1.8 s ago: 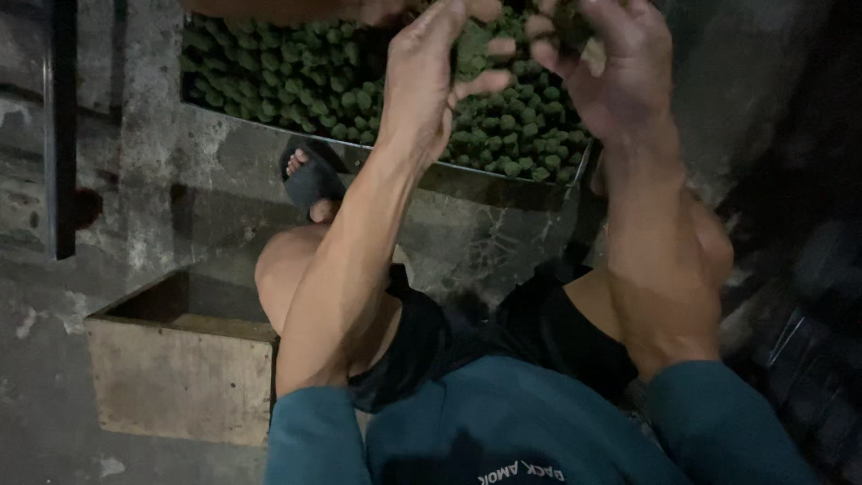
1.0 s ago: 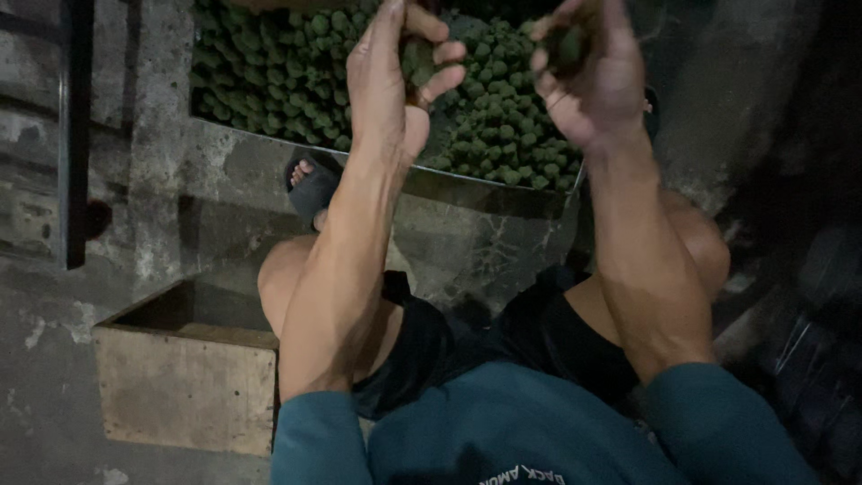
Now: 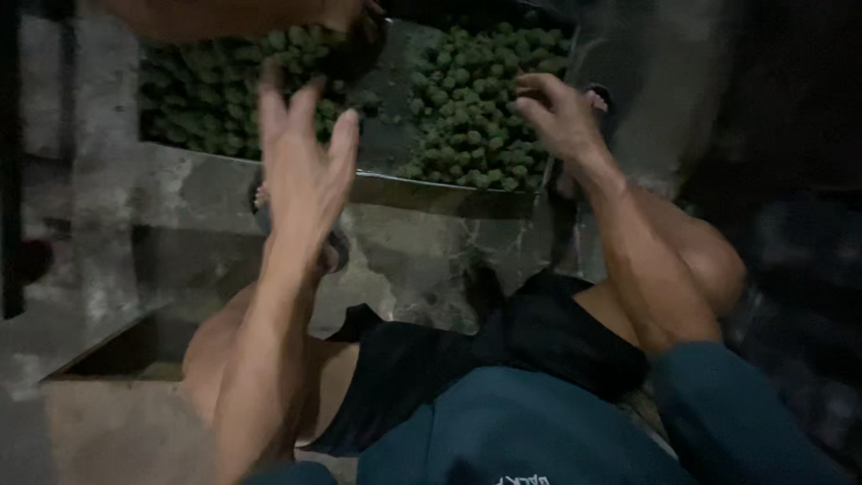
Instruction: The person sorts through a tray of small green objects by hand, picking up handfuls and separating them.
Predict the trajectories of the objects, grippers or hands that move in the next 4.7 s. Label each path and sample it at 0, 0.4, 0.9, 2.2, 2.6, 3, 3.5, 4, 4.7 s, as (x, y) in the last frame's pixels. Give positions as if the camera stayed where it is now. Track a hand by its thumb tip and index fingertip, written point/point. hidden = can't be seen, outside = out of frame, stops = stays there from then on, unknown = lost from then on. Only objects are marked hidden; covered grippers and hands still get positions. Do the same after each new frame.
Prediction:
left hand: (345, 122)/(314, 87) (333, 118)/(303, 83) (341, 124)/(314, 86) (323, 133)/(294, 106) (321, 132)/(293, 93) (314, 139)/(291, 104) (311, 139)/(286, 107) (320, 142)/(297, 107) (309, 154)/(291, 115)
right hand: (518, 111)/(518, 84) (522, 158)/(530, 152) (474, 134)/(506, 121) (556, 104)/(573, 99) (470, 102)/(483, 83) (477, 111)/(495, 95) (478, 116)/(499, 102) (499, 65)/(523, 46) (488, 73)/(515, 54)

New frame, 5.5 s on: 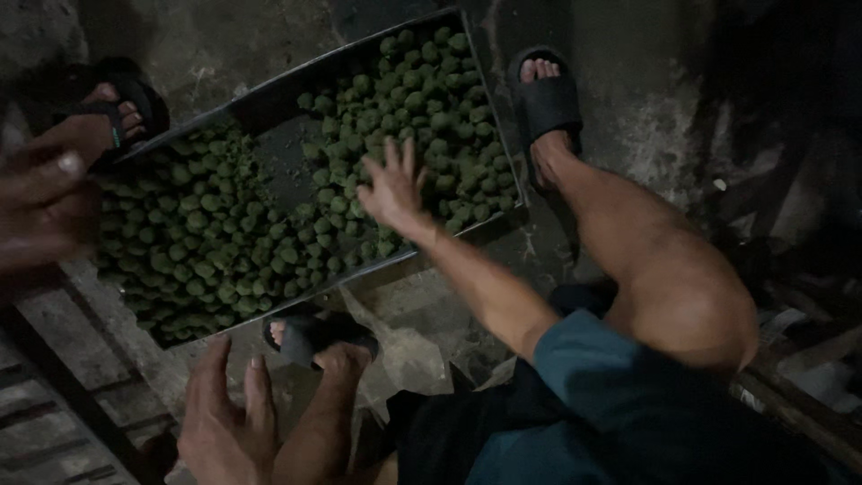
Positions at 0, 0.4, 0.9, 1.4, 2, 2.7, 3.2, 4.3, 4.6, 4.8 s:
left hand: (257, 361)/(221, 337) (259, 360)/(225, 336) (259, 359)/(225, 334) (256, 363)/(222, 342) (269, 357)/(239, 333) stops
right hand: (373, 183)/(381, 150) (407, 157)/(429, 127) (424, 141)/(444, 114) (384, 141)/(405, 109) (378, 138)/(393, 100) (416, 211)/(428, 181) (434, 203)/(458, 169) (356, 239)/(357, 209) (391, 190)/(410, 155) (358, 224)/(357, 192)

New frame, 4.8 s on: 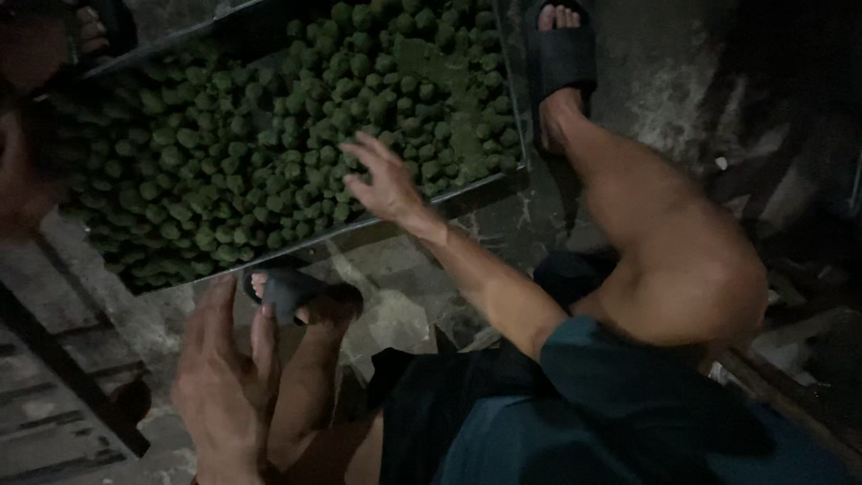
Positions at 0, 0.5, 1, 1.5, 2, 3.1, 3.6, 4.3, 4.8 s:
large clump of green paste: hidden hidden (447, 139) (447, 139) (447, 139) (447, 139) (444, 139) (419, 192) outside
left hand: (263, 309)/(228, 279) (274, 314)/(235, 283) (275, 312)/(232, 281) (272, 313)/(239, 281) (276, 313)/(240, 281) (278, 325)/(239, 287) (293, 327)/(259, 294) (326, 292)/(295, 260) (390, 174)/(411, 107)
right hand: (357, 177)/(359, 142) (420, 180)/(432, 150) (365, 194)/(358, 170) (373, 168)/(374, 143) (397, 170)/(400, 142) (476, 150)/(474, 104) (472, 112)/(496, 106) (476, 123)/(509, 81) (436, 187)/(425, 118)

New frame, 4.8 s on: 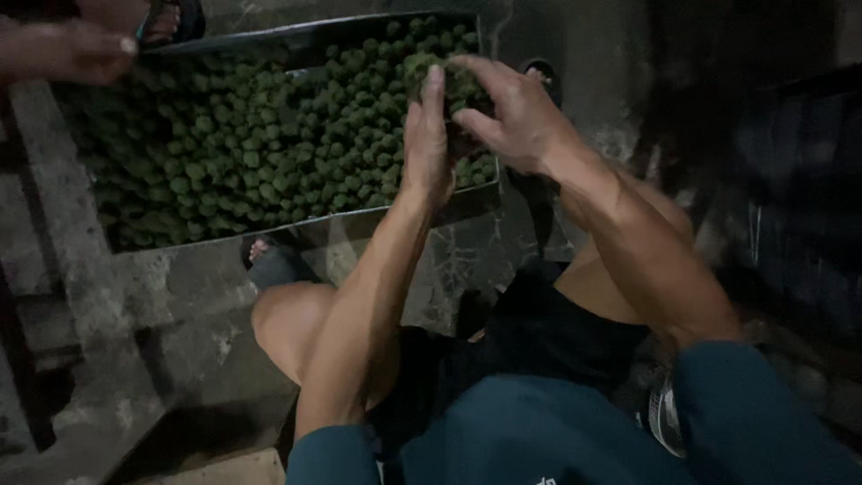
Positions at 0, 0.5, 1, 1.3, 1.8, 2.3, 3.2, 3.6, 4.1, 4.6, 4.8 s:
large clump of green paste: (455, 89) (443, 58) (346, 118) (316, 151) (338, 146) (370, 142) (266, 134) (236, 132) (251, 141) (326, 154) (250, 145)
small piece of green paste: hidden (480, 80) (519, 68) (519, 114) hidden hidden hidden hidden hidden hidden (521, 100)
left hand: (434, 85)/(442, 70) (437, 62)/(441, 53) (280, 106)/(376, 101) (258, 133)/(337, 123) (282, 118)/(361, 125) (332, 105)/(394, 114) (188, 133)/(284, 118) (156, 140)/(259, 119) (160, 133)/(264, 117) (282, 126)/(352, 119) (177, 140)/(279, 121)
right hand: (457, 117)/(460, 60) (489, 83)/(478, 56) (499, 90)/(506, 100) (513, 123)/(530, 122) (515, 131)/(528, 118) (499, 127)/(523, 115) (505, 62)/(500, 69) (511, 88)/(517, 82) (513, 58)/(522, 89) (533, 54)/(536, 93) (528, 76)/(514, 75)

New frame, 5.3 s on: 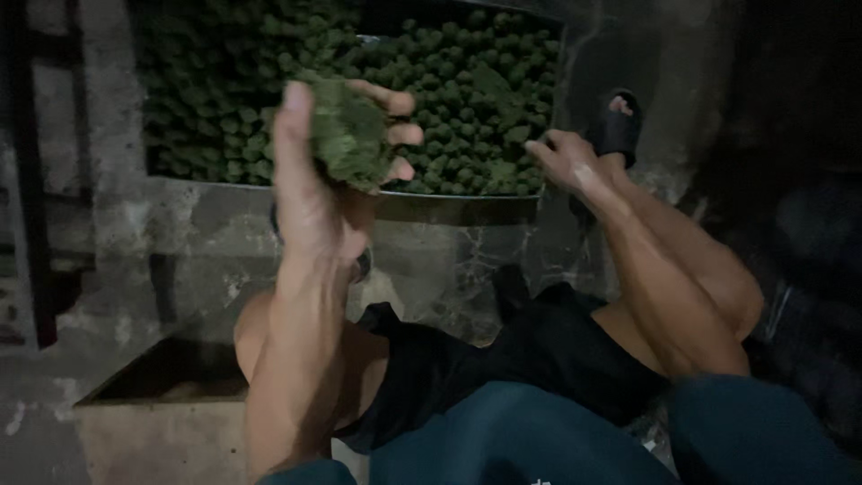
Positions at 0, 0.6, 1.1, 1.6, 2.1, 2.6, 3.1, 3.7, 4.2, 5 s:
large clump of green paste: (349, 132) (537, 155) (533, 148) (511, 149) (458, 152) (477, 152) (476, 154) (481, 154) (510, 160) (452, 148)
small piece of green paste: hidden hidden (586, 131) (597, 115) (592, 119) (559, 146) hidden hidden hidden hidden
left hand: (292, 101)/(373, 99) (548, 127)/(545, 118) (553, 117)/(546, 144) (522, 107)/(522, 136) (470, 106)/(473, 134) (492, 108)/(493, 131) (492, 111)/(495, 138) (499, 114)/(500, 141) (533, 124)/(513, 127) (453, 92)/(472, 116)
right hand: (533, 141)/(544, 150) (535, 178)/(533, 104) (592, 126)/(582, 110) (571, 110)/(578, 125) (566, 119)/(577, 132) (552, 149)/(570, 153) (552, 135)/(569, 138) (559, 137)/(572, 131) (574, 109)/(576, 131) (579, 110)/(573, 134)

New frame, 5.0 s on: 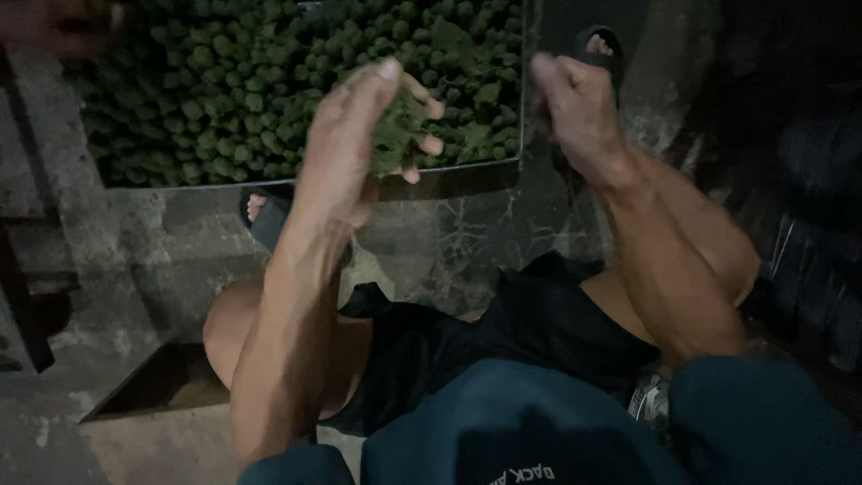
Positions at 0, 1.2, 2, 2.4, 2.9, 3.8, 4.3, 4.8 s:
large clump of green paste: (396, 132) hidden (495, 130) (445, 136) (391, 137) (290, 124) (333, 119) (213, 116)
small piece of green paste: hidden hidden (521, 128) (581, 75) (539, 85) (579, 73) (607, 65) (552, 102)
left hand: (385, 70)/(416, 94) (470, 96)/(487, 97) (480, 87)/(494, 131) (432, 76)/(463, 114) (366, 73)/(412, 101) (201, 73)/(302, 77) (270, 56)/(349, 82) (124, 60)/(232, 73)
right hand: (545, 72)/(543, 100) (485, 156)/(486, 102) (503, 128)/(498, 102) (558, 80)/(561, 72) (528, 98)/(549, 112) (537, 82)/(545, 96) (638, 12)/(611, 71) (561, 72)/(543, 85)

